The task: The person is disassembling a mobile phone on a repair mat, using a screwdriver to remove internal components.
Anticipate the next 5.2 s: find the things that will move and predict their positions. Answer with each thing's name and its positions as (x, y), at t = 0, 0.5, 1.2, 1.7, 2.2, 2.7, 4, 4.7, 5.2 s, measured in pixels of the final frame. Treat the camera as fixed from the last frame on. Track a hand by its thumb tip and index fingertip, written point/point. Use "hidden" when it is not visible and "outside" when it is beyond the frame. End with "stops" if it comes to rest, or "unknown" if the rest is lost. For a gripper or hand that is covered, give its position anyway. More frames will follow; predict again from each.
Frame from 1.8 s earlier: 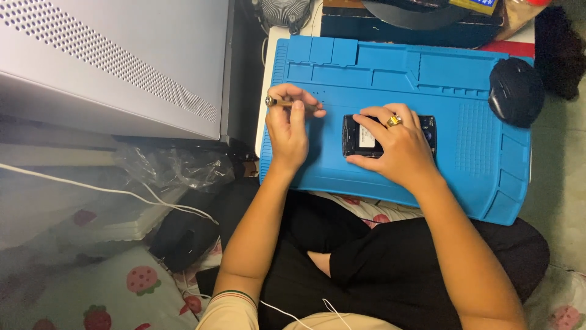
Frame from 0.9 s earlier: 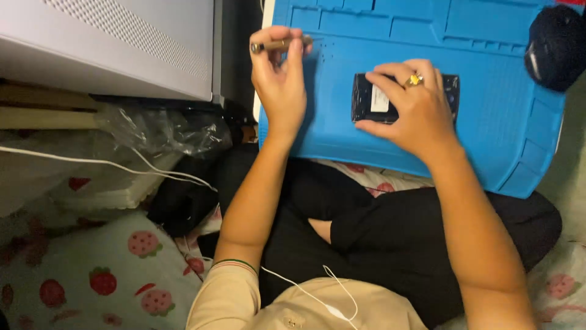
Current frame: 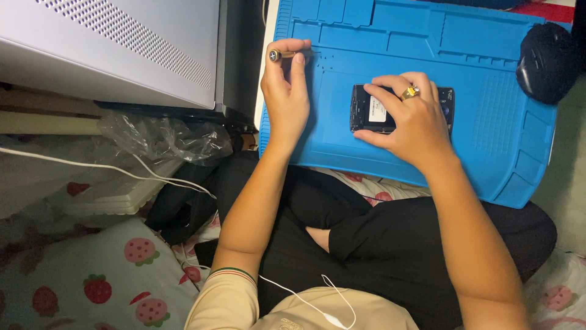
gold precision screwdriver: (290, 55) (302, 54) (336, 71) (341, 75) (342, 75) (342, 75) (352, 82) (326, 67) (331, 65)
left hand: (295, 55)/(302, 46) (309, 55)/(314, 47) (341, 72)/(336, 58) (346, 76)/(341, 62) (347, 76)/(342, 62) (346, 76)/(342, 62) (360, 86)/(354, 74) (333, 73)/(316, 43) (339, 73)/(320, 44)
right hand: (357, 133)/(368, 86) (359, 127)/(370, 84) (369, 91)/(375, 80) (373, 88)/(374, 87) (372, 89)/(374, 92) (374, 89)/(374, 92) (376, 88)/(378, 94) (373, 94)/(368, 86) (374, 91)/(367, 88)

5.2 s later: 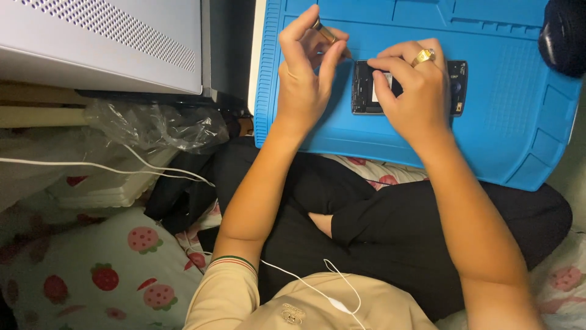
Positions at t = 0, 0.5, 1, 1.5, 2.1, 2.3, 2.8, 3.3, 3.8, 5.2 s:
gold precision screwdriver: (331, 38) (323, 36) (298, 29) (307, 28) (336, 35) (345, 39) (350, 44) (349, 46) (344, 41) (329, 33)
left hand: (340, 47)/(317, 13) (331, 41)/(301, 6) (307, 25)/(304, 25) (325, 29)/(314, 18) (348, 43)/(330, 6) (354, 48)/(343, 8) (356, 50)/(351, 11) (356, 53)/(358, 13) (352, 49)/(348, 4) (336, 40)/outside

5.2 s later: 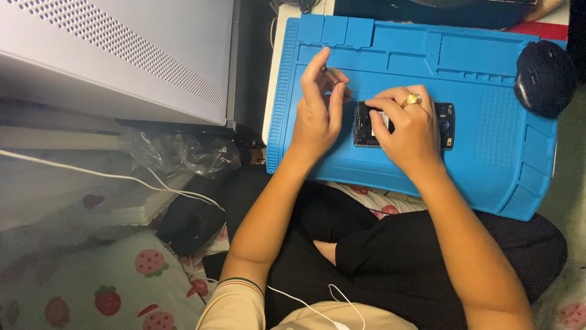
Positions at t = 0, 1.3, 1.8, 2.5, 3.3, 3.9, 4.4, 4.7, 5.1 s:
gold precision screwdriver: (334, 81) hidden hidden (355, 89) (283, 70) (335, 83) (350, 90) (360, 94) (360, 91)
left hand: (340, 86)/(325, 53) (354, 99)/(366, 71) (362, 96)/(376, 70) (358, 97)/(359, 61) (293, 70)/(290, 71) (345, 90)/(341, 79) (364, 101)/(372, 71) (363, 94)/(369, 64) (359, 96)/(364, 63)

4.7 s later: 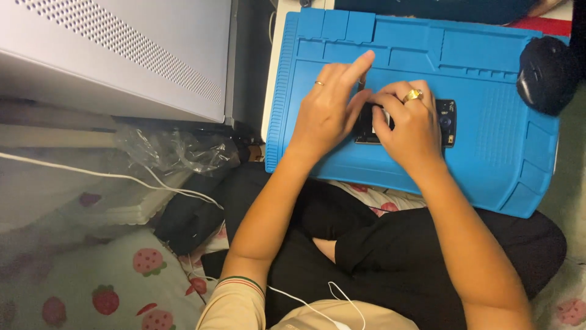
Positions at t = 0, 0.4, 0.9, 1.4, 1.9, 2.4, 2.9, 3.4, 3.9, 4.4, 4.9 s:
gold precision screwdriver: (362, 90) (362, 86) (312, 65) (299, 64) stops
left hand: (364, 90)/(371, 58) (360, 92)/(366, 57) (319, 72)/(313, 53) (308, 68)/(299, 54) (311, 68)/(304, 54) stops
right hand: (378, 104)/(373, 101) (378, 105)/(371, 100) (365, 114)/(358, 99) (367, 112)/(362, 102) stops

